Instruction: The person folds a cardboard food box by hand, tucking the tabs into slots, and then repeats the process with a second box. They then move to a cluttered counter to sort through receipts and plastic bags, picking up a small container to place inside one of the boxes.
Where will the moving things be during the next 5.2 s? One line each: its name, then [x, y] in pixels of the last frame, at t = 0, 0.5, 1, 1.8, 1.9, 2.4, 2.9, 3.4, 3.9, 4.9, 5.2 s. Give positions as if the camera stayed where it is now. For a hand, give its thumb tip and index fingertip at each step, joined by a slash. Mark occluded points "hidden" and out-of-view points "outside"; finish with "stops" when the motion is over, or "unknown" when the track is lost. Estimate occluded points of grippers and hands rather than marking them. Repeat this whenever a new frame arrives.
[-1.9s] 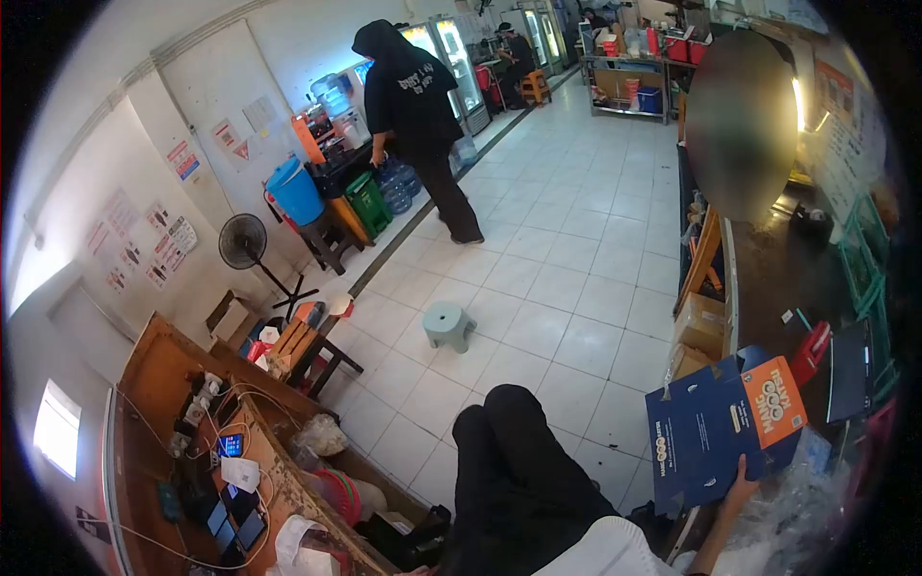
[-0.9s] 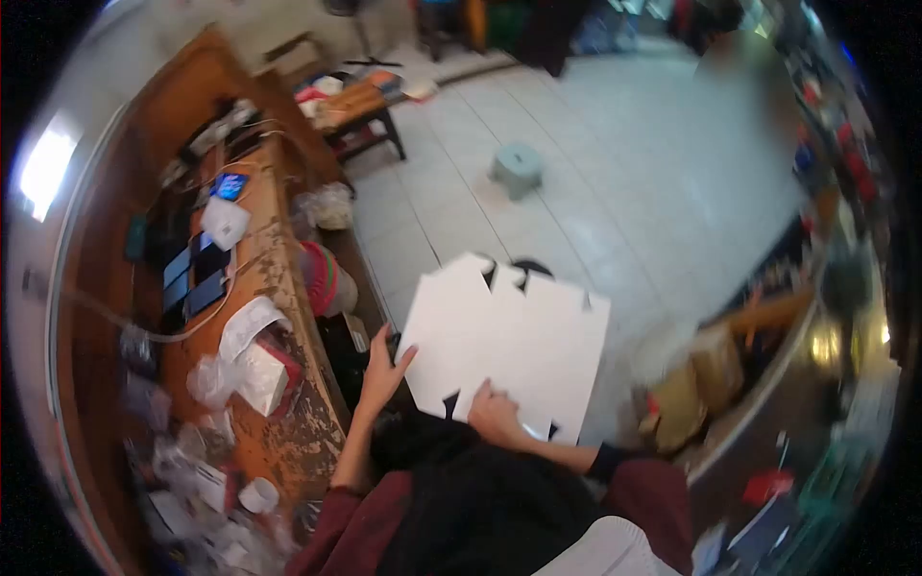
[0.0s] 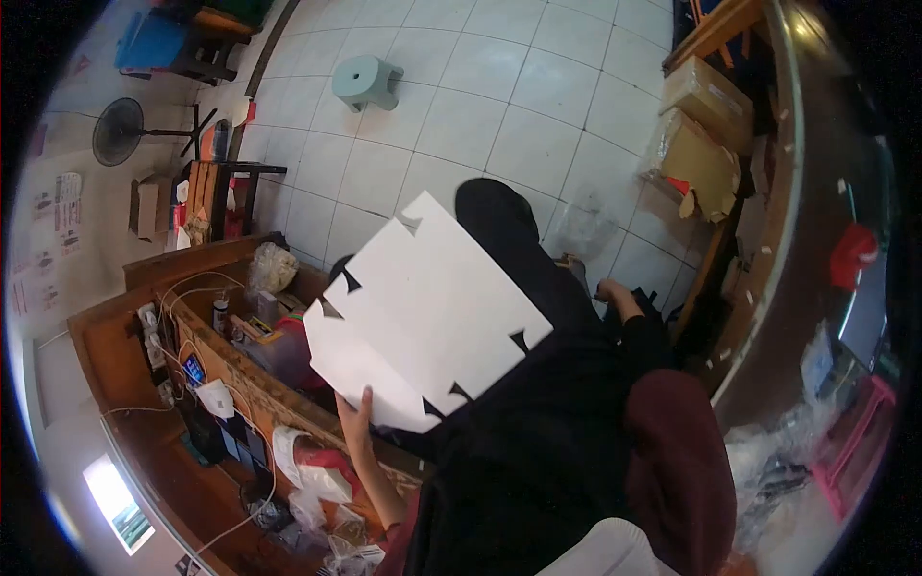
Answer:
stack of flat cardboard box blanks: [425, 314] [420, 328] [388, 468] [392, 285] [393, 298] [383, 403] [399, 368] [477, 379] stops
blue and orange cardboard food box: hidden hidden hidden hidden hidden hidden hidden [374, 328] [400, 339] [320, 300] [351, 326]
empty clear plastic bag: [581, 228] [581, 228] [580, 209] [615, 182] [597, 120] [373, 542] [378, 521] [378, 521] hidden hidden hidden
left hand: [370, 389]/[345, 377] [368, 395]/[349, 391] [402, 423]/[392, 437] [363, 371]/[361, 360] [371, 370]/[365, 354] [393, 395]/[374, 391] [380, 367]/[346, 353] [344, 377]/[328, 363] [345, 376]/[314, 360] [360, 342]/[356, 334] [377, 354]/[370, 339]
right hand: [596, 291]/[599, 293] [565, 240]/[569, 239] [568, 235]/[561, 223] [625, 199]/[643, 187] [606, 152]/[621, 143] [402, 513]/[384, 538] [431, 274]/[402, 219] [427, 260]/[389, 216] [420, 247]/[401, 221] [423, 366]/[417, 310] [411, 396]/[405, 360]

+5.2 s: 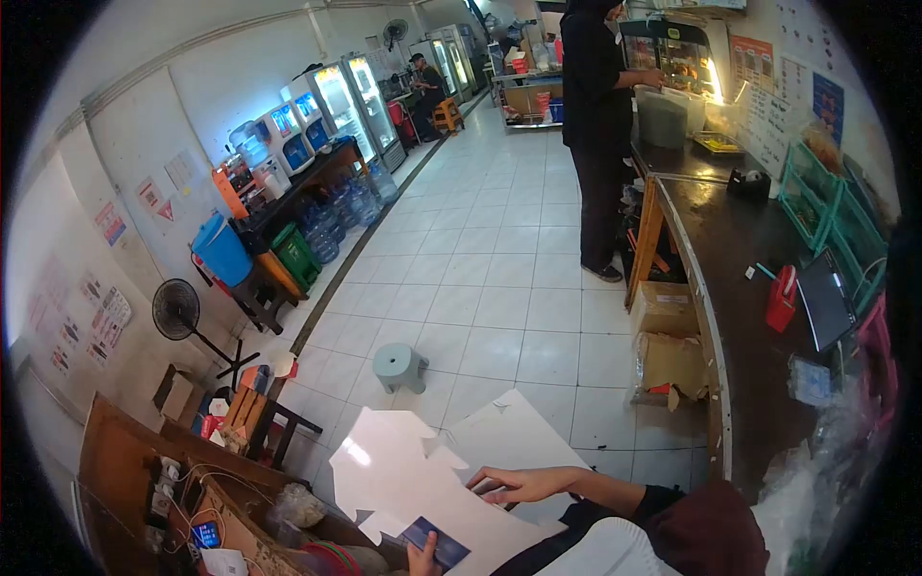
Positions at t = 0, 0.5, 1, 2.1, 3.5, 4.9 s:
blue and orange cardboard food box: [425, 490] [439, 476] [424, 483] [394, 427] [432, 376] [468, 395]
left hand: [435, 531]/[426, 527] [435, 550]/[426, 533] [442, 544]/[418, 531] [380, 458]/[377, 448] [493, 476]/[416, 427] [476, 450]/[415, 424]
right hand: [484, 495]/[474, 491] [473, 508]/[496, 500] [460, 510]/[468, 466] [478, 490]/[458, 487] [482, 452]/[479, 452] [474, 407]/[472, 386]

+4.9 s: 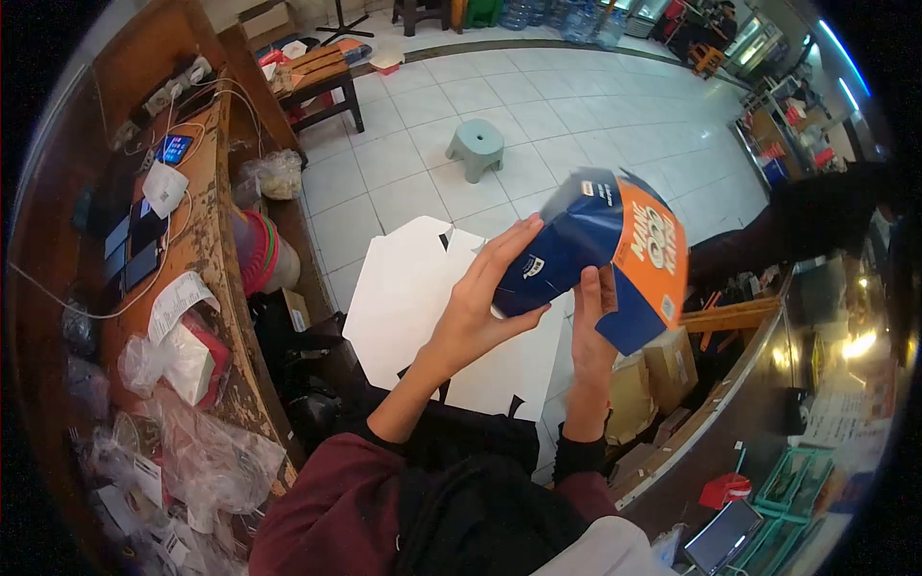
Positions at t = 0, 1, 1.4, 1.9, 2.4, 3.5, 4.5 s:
blue and orange cardboard food box: [598, 256] [556, 213] [482, 244] [482, 253] [439, 252] [575, 240] [501, 286]
left hand: [542, 307]/[539, 223] [467, 241]/[440, 187] [519, 269]/[520, 248] [470, 240]/[492, 223] [465, 251]/[485, 231] [509, 280]/[499, 278] [517, 303]/[513, 274]
right hand: [582, 268]/[596, 249] [598, 263]/[591, 248] [557, 286]/[570, 238] [528, 385]/[545, 343] [524, 369]/[513, 339] [594, 312]/[619, 275] [546, 323]/[571, 268]

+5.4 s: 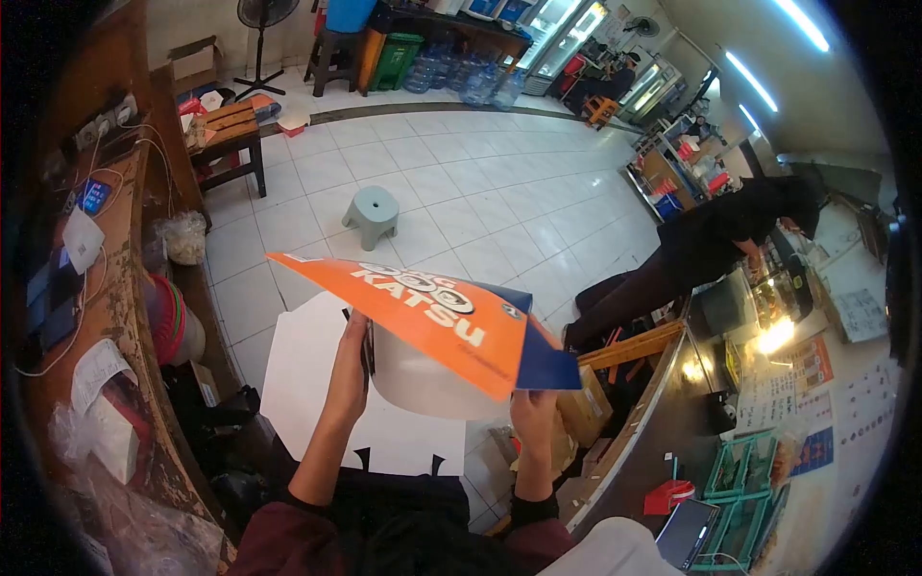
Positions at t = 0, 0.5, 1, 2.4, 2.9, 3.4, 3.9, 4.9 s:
stack of flat cardboard box blanks: [367, 415] [367, 415] [367, 415] [367, 415] [340, 433] [276, 463] [270, 463] [268, 440]
blue and orange cardboard food box: [432, 334] [415, 352] [470, 372] [662, 543] stops
left hand: [357, 311]/[366, 298] [382, 340]/[370, 307] [424, 356]/[422, 341] [362, 338]/[355, 316] [202, 439]/[186, 416] outside outside outside
right hand: [509, 365]/[532, 325] [500, 382]/[524, 344] [557, 388]/[559, 370] [653, 474]/[647, 478] [328, 339]/[341, 336] [271, 367]/[281, 361] [283, 360]/[298, 352] [277, 360]/[282, 348]

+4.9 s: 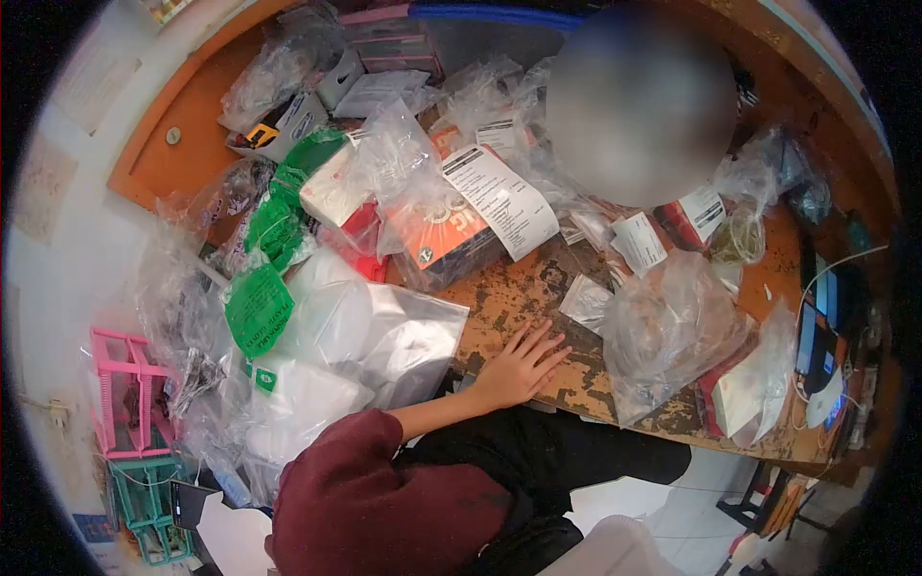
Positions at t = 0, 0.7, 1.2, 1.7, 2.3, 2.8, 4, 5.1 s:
stack of flat cardboard box blanks: [619, 504] [612, 508] [605, 511] [602, 518] [605, 523] [613, 524] [614, 504] [595, 520]
bagged red and white food box with receipt: [353, 190] [353, 190] [353, 190] [353, 190] [353, 190] [353, 190] [314, 190] [541, 316]
left hand: [555, 372]/[569, 347] [554, 374]/[568, 349] [564, 363]/[578, 345] [670, 218]/[664, 193] [774, 311]/[784, 285] [744, 384]/[766, 359] [233, 172]/[230, 159] [529, 300]/[523, 321]

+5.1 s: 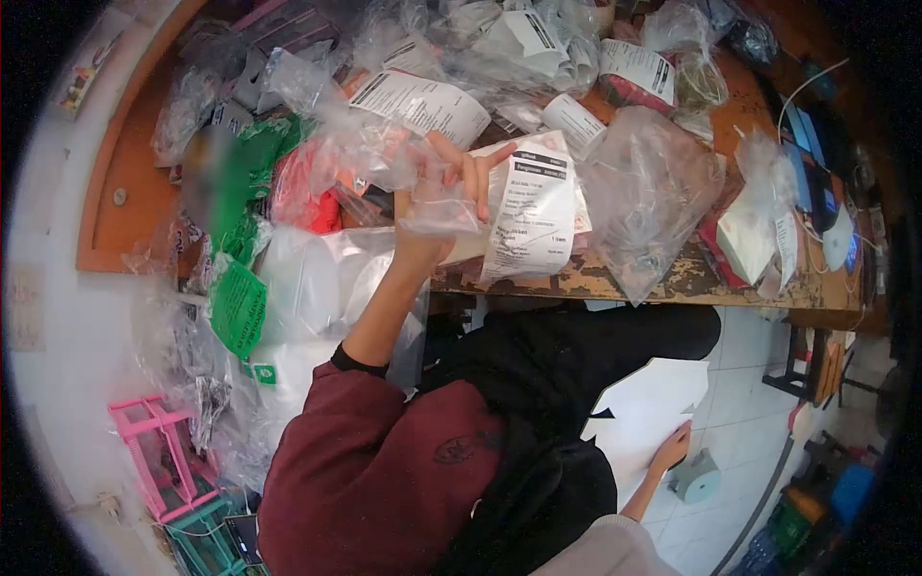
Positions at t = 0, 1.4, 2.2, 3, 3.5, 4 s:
stack of flat cardboard box blanks: [641, 418] [632, 393] [615, 392] [664, 339] [665, 333] [622, 347]
bagged red and white food box with receipt: [497, 202] [496, 216] [524, 196] hidden hidden hidden
left hand: [434, 147]/[446, 180] [620, 363]/[625, 351] [622, 364]/[633, 345] [631, 355]/[644, 341] [636, 352]/[650, 332] [634, 350]/[646, 326]
right hand: [690, 424]/[687, 422] [714, 370]/[721, 364] [566, 154]/[570, 101] unknown

